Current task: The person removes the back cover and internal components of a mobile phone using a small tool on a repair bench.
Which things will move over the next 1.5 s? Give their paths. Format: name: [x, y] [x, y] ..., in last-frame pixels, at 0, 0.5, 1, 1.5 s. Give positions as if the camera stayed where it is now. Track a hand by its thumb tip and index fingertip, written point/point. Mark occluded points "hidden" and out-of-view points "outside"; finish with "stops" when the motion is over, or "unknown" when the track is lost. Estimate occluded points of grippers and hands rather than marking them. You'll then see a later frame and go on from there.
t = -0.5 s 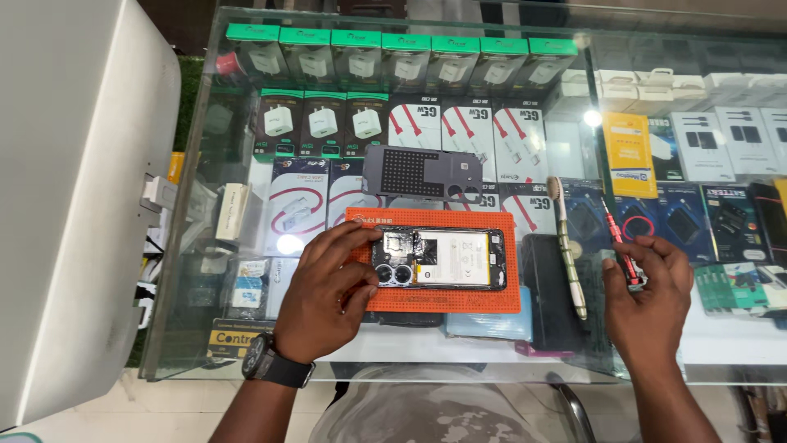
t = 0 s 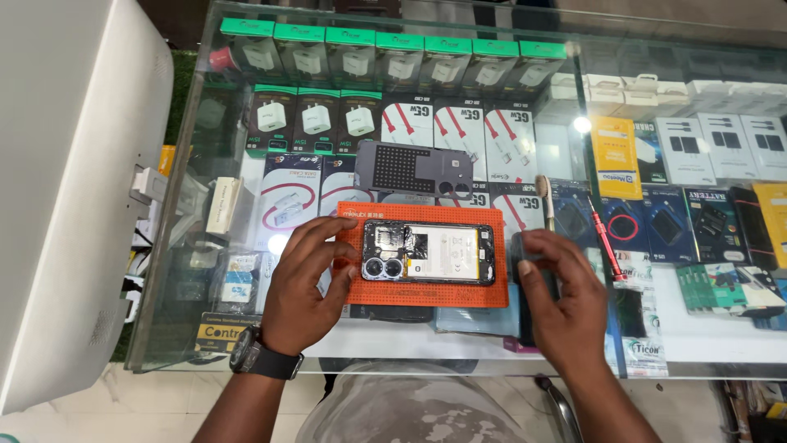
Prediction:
left hand: [356, 269]/[354, 257] [283, 308]/[280, 297] [276, 313]/[276, 300] [327, 305]/[327, 294]
right hand: [525, 264]/[528, 242] [508, 282]/[517, 260] [509, 273]/[517, 250] [509, 269]/[516, 246]

